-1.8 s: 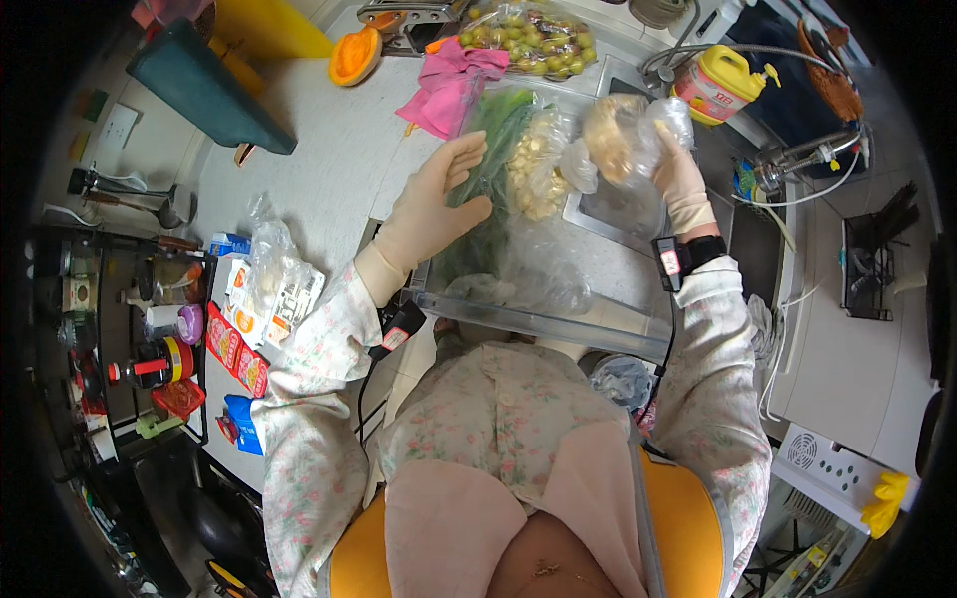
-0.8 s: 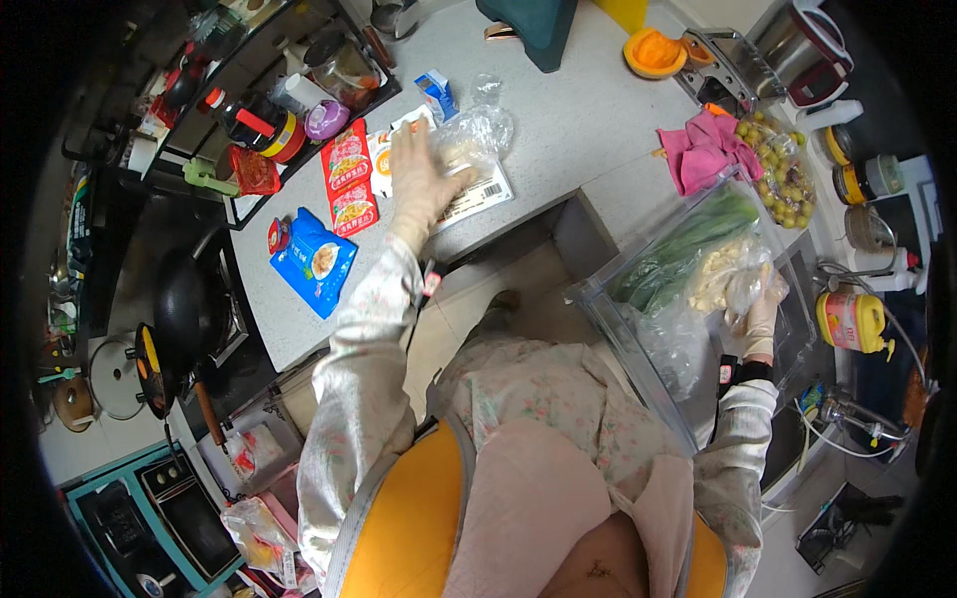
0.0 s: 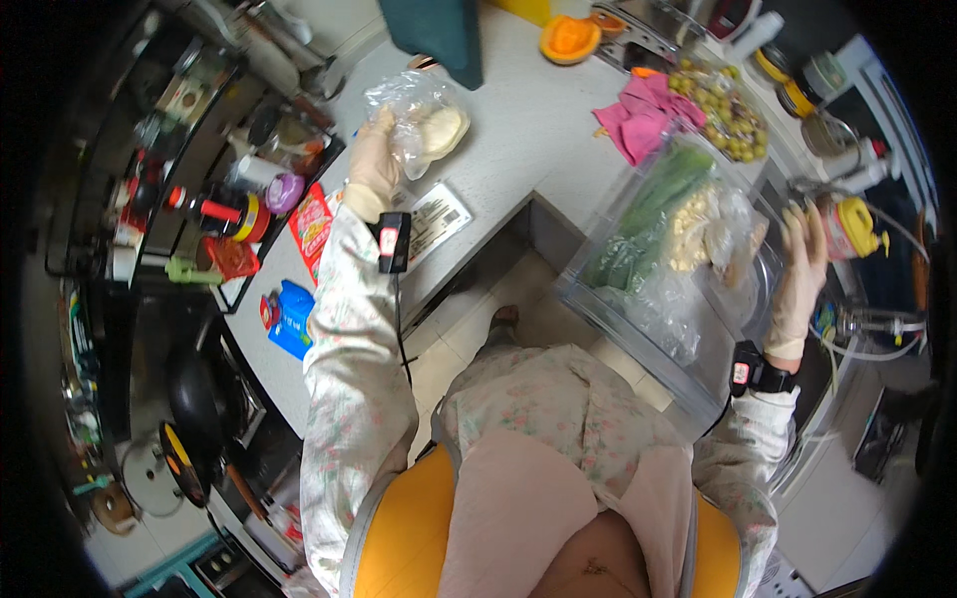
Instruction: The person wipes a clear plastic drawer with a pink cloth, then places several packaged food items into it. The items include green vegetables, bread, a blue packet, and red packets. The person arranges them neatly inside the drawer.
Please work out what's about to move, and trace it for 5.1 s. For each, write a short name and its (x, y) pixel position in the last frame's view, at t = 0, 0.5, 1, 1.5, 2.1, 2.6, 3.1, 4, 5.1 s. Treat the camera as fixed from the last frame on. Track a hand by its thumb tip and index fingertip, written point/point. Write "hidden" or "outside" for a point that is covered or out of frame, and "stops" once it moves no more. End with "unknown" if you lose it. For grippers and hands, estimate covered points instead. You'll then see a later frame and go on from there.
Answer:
clear bag of white buns: (425, 124) (667, 195) (704, 230) (623, 276) (618, 281) (642, 276) (646, 295) (663, 294) (625, 406)
left hand: (386, 108)/(396, 103) (619, 113)/(661, 134) (714, 190)/(729, 180) (566, 253)/(594, 220) (563, 268)/(576, 260) (629, 250)/(640, 232) (599, 253)/(621, 249) (552, 276)/(582, 257) (567, 226)/(614, 200)
right hand: (794, 224)/(804, 206) (677, 255)/(696, 188) (739, 245)/(740, 216) (670, 307)/(676, 296) (662, 298)/(668, 294) (674, 278)/(680, 271) (695, 311)/(700, 272) (758, 292)/(743, 283) (732, 402)/(749, 364)

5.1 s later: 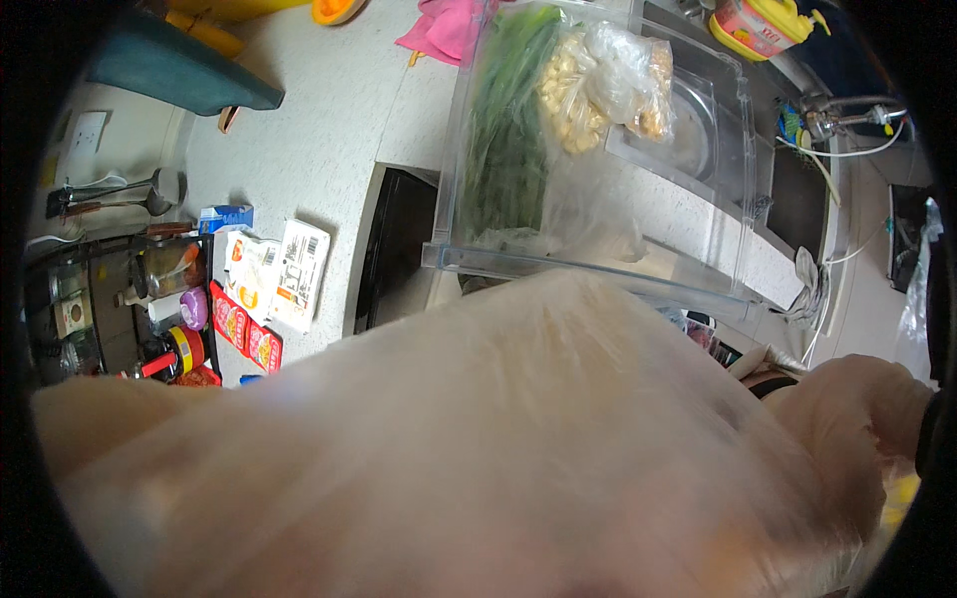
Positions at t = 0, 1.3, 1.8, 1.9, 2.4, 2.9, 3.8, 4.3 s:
clear bag of white buns: (508, 426) (535, 446) (670, 211) (659, 206) (654, 186) (647, 139) (614, 109) (670, 164)
left hand: (275, 278)/(309, 194) (243, 291)/(328, 139) (554, 107)/(612, 94) (589, 114)/(619, 101) (591, 109)/(577, 58) (636, 142)/(628, 118) (526, 150)/(521, 139) (629, 82)/(599, 24)
right hand: (707, 314)/(712, 248) (703, 334)/(733, 258) (774, 198)/(740, 156) (747, 185)/(710, 158) (677, 124)/(666, 117) (740, 86)/(712, 67) (665, 143)/(636, 135) (699, 220)/(677, 171)

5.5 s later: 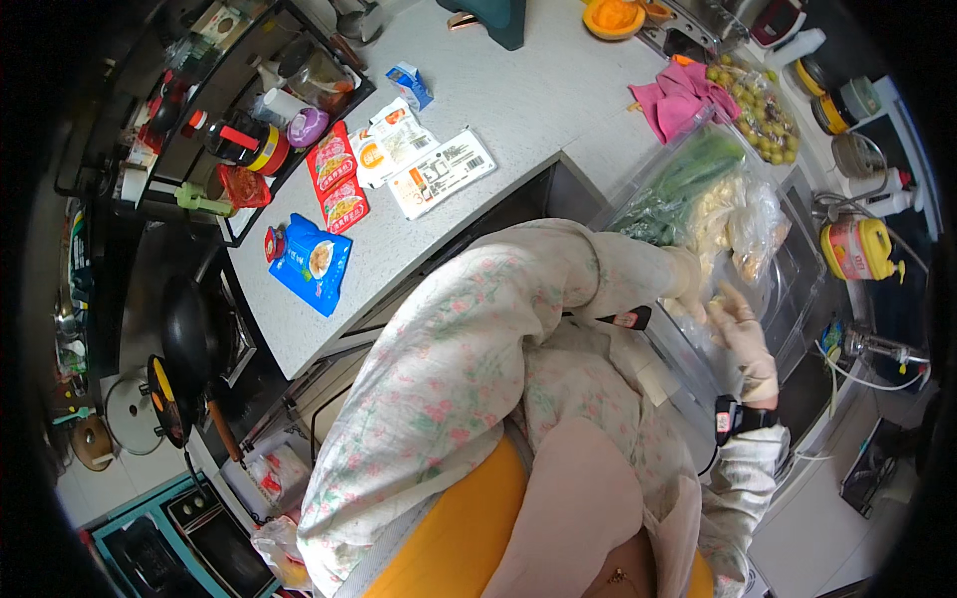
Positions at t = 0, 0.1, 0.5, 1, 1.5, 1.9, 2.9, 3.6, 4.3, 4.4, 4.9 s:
clear bag of white buns: (691, 306) (687, 299) (678, 282) stops
white labeled food box: (443, 172) (443, 172) (443, 172) (462, 163) (595, 141) (719, 220) (783, 273) stops
left hand: (687, 317)/(688, 267) (684, 329)/(679, 291) (562, 172)/(537, 123) (459, 196)/(450, 149) (558, 95)/(634, 119) (715, 171)/(709, 188) (643, 337)/(638, 304) (627, 230)/(620, 201) (381, 158)/(333, 159) (340, 192)/(292, 215) (339, 231)/(293, 257)
right hand: (716, 310)/(721, 288) (699, 312)/(712, 285) (697, 312)/(711, 285) (749, 300)/(748, 284) (748, 313)/(749, 281) (748, 327)/(769, 277) (768, 297)/(774, 284) (786, 322)/(803, 319) (787, 331)/(797, 327) (786, 330)/(798, 329) (782, 328)/(791, 326)

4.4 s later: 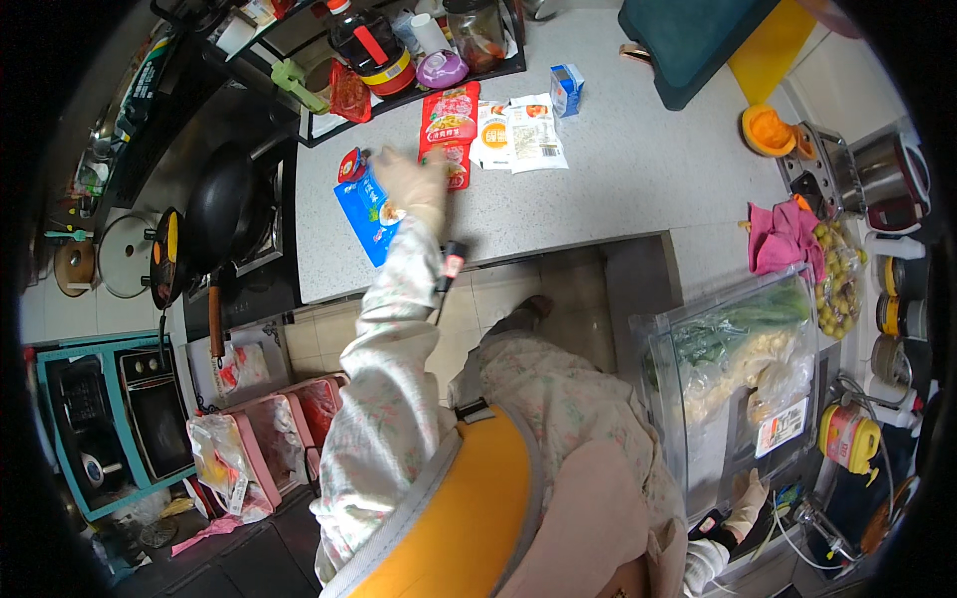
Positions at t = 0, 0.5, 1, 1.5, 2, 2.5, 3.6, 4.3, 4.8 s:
blue food packet: (371, 214) (385, 189) (410, 180) (696, 201) (718, 200) (814, 312) (772, 563) (773, 528) (772, 544)
gray dishcloth: hidden hidden hidden hidden hidden (726, 586) (763, 579) (774, 576) (779, 590)
left hand: (445, 152)/(386, 147) (421, 185)/(362, 185) (365, 170)/(405, 162) (546, 108)/(619, 124) (597, 123)/(642, 139) (756, 180)/(768, 187) (798, 524)/(779, 552) (799, 521)/(785, 536) (801, 521)/(776, 535)
right hand: (756, 470)/(766, 473) (754, 467)/(761, 468) (755, 467)/(759, 466) (797, 471)/(815, 476) (777, 253)/(794, 244) (795, 461)/(816, 462) (767, 539)/(782, 549) (792, 543)/(802, 541) (777, 572)/(785, 553)

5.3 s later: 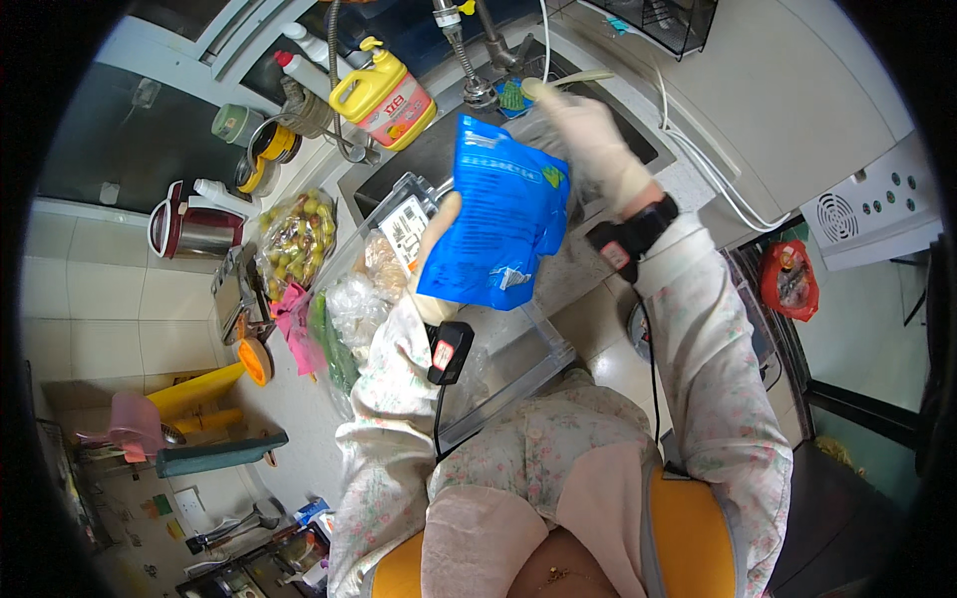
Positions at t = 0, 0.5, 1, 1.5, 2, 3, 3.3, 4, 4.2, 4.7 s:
blue food packet: (493, 214) (449, 220) (442, 231) (456, 236) (504, 179) (424, 197) (453, 232) (409, 251) (402, 254) hidden
gray dishcloth: (561, 142) (451, 142) (437, 137) (455, 142) (540, 282) (402, 220) (400, 172) (486, 237) stops
left hand: (445, 182)/(494, 178) (390, 184)/(441, 148) (399, 196)/(452, 169) (389, 208)/(450, 182) (426, 162)/(439, 139) (386, 194)/(431, 160) (400, 203)/(444, 180) (330, 249)/(391, 199) (323, 256)/(388, 200) unknown
right hand: (531, 93)/(536, 110) (452, 194)/(444, 143) (455, 192)/(438, 166) (483, 129)/(471, 128) (533, 135)/(506, 138) (439, 254)/(422, 217) (435, 178)/(434, 125) (521, 241)/(497, 204) (521, 245)/(496, 213) (520, 241)/(496, 223)

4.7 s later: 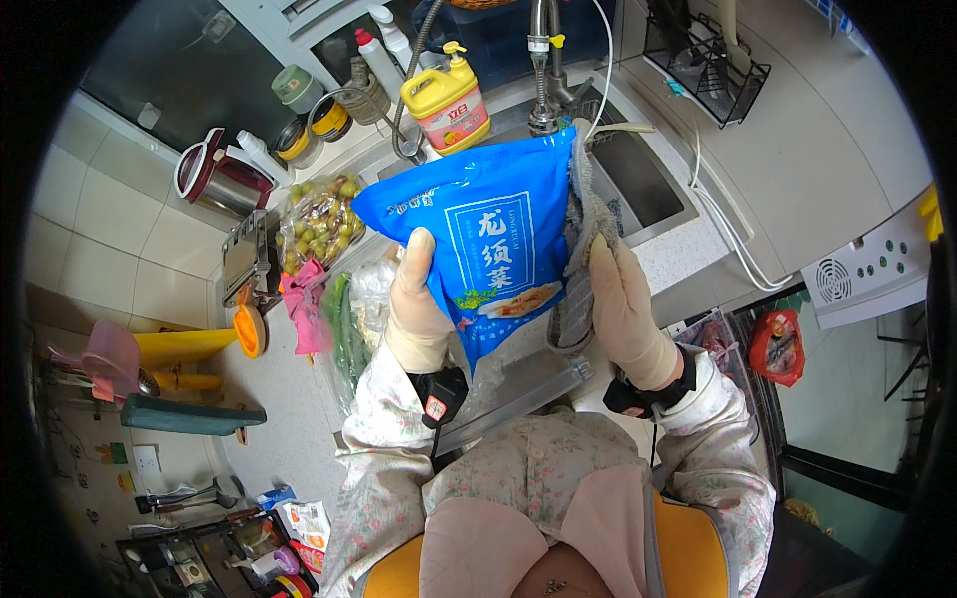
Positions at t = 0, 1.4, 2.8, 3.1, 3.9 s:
blue food packet: hidden (491, 236) (470, 329) (512, 336) (491, 346)
gray dishcloth: (585, 232) (555, 249) (696, 223) (687, 239) hidden
right hand: (590, 247)/(568, 229) (559, 219)/(552, 199) (688, 194)/(697, 176) (693, 236)/(700, 212) (532, 340)/(487, 333)

